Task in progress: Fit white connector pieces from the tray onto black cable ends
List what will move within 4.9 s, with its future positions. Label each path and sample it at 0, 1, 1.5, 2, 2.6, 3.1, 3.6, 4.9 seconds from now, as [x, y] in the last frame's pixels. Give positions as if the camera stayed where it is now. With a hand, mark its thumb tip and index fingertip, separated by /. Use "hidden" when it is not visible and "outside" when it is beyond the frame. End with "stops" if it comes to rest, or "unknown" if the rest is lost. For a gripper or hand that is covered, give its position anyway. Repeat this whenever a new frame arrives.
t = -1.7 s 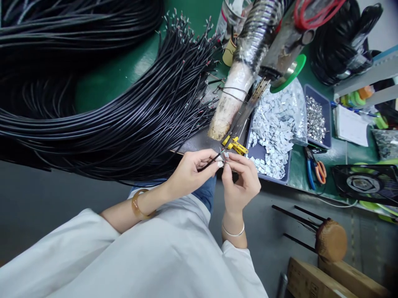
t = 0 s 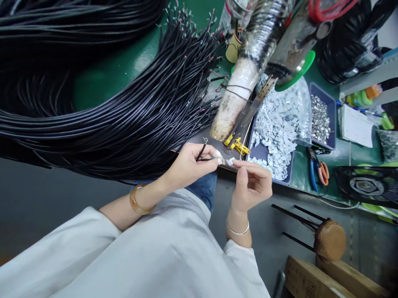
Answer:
black cable: [206, 160] [206, 153] [206, 153] [207, 154] [208, 157] [206, 154] [207, 154] [199, 165]
white connector piece: [231, 161] [230, 151] [230, 150] [229, 153] [227, 156] [227, 154] [227, 153] [227, 169]
left hand: [222, 163]/[220, 165] [223, 154]/[223, 157] [223, 154]/[221, 158] [222, 157]/[223, 159] [217, 157]/[222, 159] [219, 156]/[222, 159] [219, 155]/[222, 155] [215, 169]/[221, 169]
right hand: [238, 167]/[241, 168] [228, 164]/[230, 164] [228, 162]/[229, 163] [227, 162]/[229, 163] [227, 162]/[228, 161] [226, 160]/[227, 161] [227, 159]/[228, 161] [260, 153]/[260, 156]

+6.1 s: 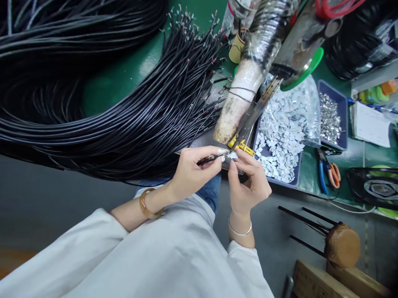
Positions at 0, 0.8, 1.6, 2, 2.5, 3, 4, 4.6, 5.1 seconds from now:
black cable: [209, 159] [220, 175] hidden hidden hidden hidden hidden hidden hidden
white connector piece: [233, 155] [231, 180] hidden hidden hidden hidden hidden hidden hidden
black cable: hidden hidden [211, 166] [228, 168] [230, 170] [226, 173] [214, 172] [211, 162] [210, 159]
left hand: [222, 160]/[230, 156] [216, 169]/[219, 179] [219, 171]/[219, 165] [234, 172]/[223, 179] [237, 172]/[223, 181] [232, 175]/[221, 182] [228, 174]/[228, 178] [227, 169]/[220, 169] [232, 165]/[228, 167]
right hand: [231, 164]/[233, 163] [301, 186]/[299, 191] [271, 152]/[269, 156] [234, 169]/[232, 169] [233, 168]/[233, 168] [232, 174]/[229, 172] [234, 170]/[232, 171] [235, 176]/[234, 177] [233, 169]/[235, 171]

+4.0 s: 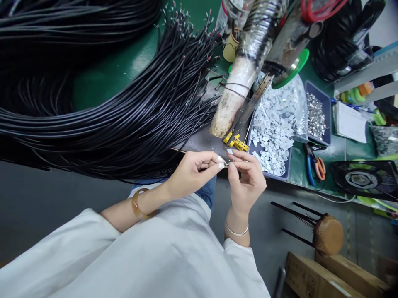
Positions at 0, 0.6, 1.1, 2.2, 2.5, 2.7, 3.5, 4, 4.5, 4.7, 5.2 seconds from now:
black cable: [211, 166] [209, 156] [208, 153] [207, 152] [208, 148] [209, 146] [207, 150] [208, 151] [208, 149] [208, 150] [207, 170]
white connector piece: [229, 151] [226, 162] [229, 154] [227, 152] [230, 147] [232, 145] [229, 150] [229, 150] [230, 149] [228, 150] [224, 172]
left hand: [225, 167]/[225, 171] [224, 162]/[218, 163] [229, 158]/[225, 160] [227, 156]/[225, 156] [225, 150]/[225, 152] [227, 149]/[226, 150] [222, 152]/[223, 153] [222, 154]/[221, 158] [222, 151]/[220, 156] [220, 152]/[219, 157] [213, 172]/[216, 175]
right hand: [230, 164]/[229, 165] [232, 169]/[230, 170] [230, 163]/[231, 164] [226, 162]/[228, 163] [227, 157]/[228, 155] [227, 155]/[228, 154] [270, 172]/[279, 167] [227, 158]/[230, 159] [227, 159]/[230, 162] [226, 160]/[228, 163] [295, 169]/[306, 167]

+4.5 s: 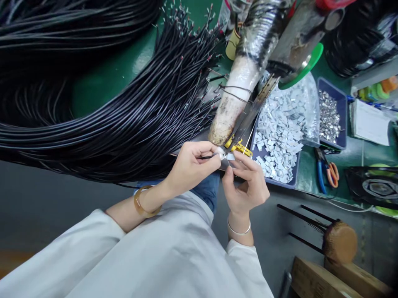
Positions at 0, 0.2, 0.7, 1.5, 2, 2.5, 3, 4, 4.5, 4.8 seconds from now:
black cable: [206, 156] [206, 157] [206, 178] hidden hidden hidden hidden hidden hidden hidden
white connector piece: [229, 156] [228, 157] [224, 180] hidden hidden hidden hidden hidden hidden hidden
black cable: hidden hidden hidden [159, 125] [204, 179] [221, 169] [221, 168] [221, 177] [206, 167] [204, 163]
white connector piece: hidden hidden hidden hidden hidden [253, 171] [231, 165] [224, 167] [240, 163] [228, 164]
left hand: [221, 159]/[219, 165] [220, 160]/[218, 165] [212, 181]/[215, 182] [165, 129]/[162, 126] [218, 181]/[223, 177] [225, 175]/[222, 168] [229, 175]/[221, 166] [229, 183]/[212, 193] [223, 173]/[225, 172] [220, 167]/[219, 171]
right hand: [227, 167]/[229, 171] [226, 168]/[228, 172] [303, 183]/[316, 182] [257, 153]/[258, 156] [261, 158]/[262, 160] [260, 168]/[264, 177] [234, 172]/[230, 172] [226, 176]/[225, 176] [250, 173]/[245, 170] [229, 175]/[230, 175]

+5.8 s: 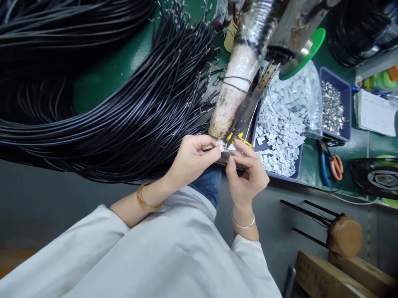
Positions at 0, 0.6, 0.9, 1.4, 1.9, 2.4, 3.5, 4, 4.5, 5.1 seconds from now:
black cable: [208, 148] [209, 150] [206, 151] [207, 152] [207, 152] [206, 150] [206, 149] [205, 150] [205, 170] hidden
white connector piece: [231, 147] [232, 148] [230, 150] [230, 152] [230, 149] [230, 148] [230, 148] [229, 148] [223, 165] hidden
left hand: [224, 151]/[225, 155] [224, 151]/[224, 155] [224, 154]/[224, 158] [223, 155]/[226, 157] [224, 154]/[222, 159] [224, 152]/[224, 157] [223, 154]/[224, 155] [226, 153]/[223, 158] [213, 170]/[216, 170] [194, 142]/[194, 144]
right hand: [229, 159]/[230, 159] [228, 157]/[229, 155] [228, 158]/[231, 158] [238, 158]/[241, 157] [230, 161]/[231, 161] [229, 161]/[231, 163] [230, 161]/[232, 162] [226, 161]/[227, 163] [287, 193]/[315, 186] [263, 142]/[265, 146]

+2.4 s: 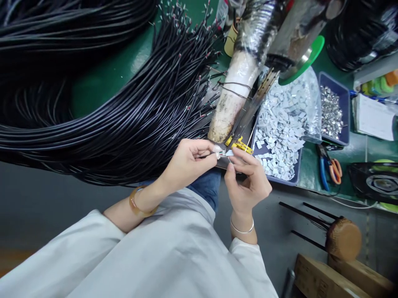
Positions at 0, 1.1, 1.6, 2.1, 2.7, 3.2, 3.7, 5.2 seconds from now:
black cable: [205, 154] [205, 154] [204, 154] [203, 175] hidden hidden hidden hidden
white connector piece: [229, 153] [229, 153] [228, 153] [222, 169] hidden hidden hidden hidden
black cable: hidden hidden hidden hidden hidden [176, 137] [210, 176] [218, 169]
left hand: [223, 157]/[223, 161] [223, 159]/[224, 160] [225, 158]/[223, 162] [212, 175]/[215, 174] [193, 146]/[193, 147] [186, 143]/[178, 138] [228, 181]/[228, 182] [222, 173]/[221, 169]
right hand: [228, 165]/[230, 168] [229, 165]/[231, 167] [225, 165]/[226, 168] [286, 200]/[314, 194] [263, 146]/[265, 150] [259, 149]/[260, 153] [260, 155]/[265, 164] [245, 167]/[240, 165]

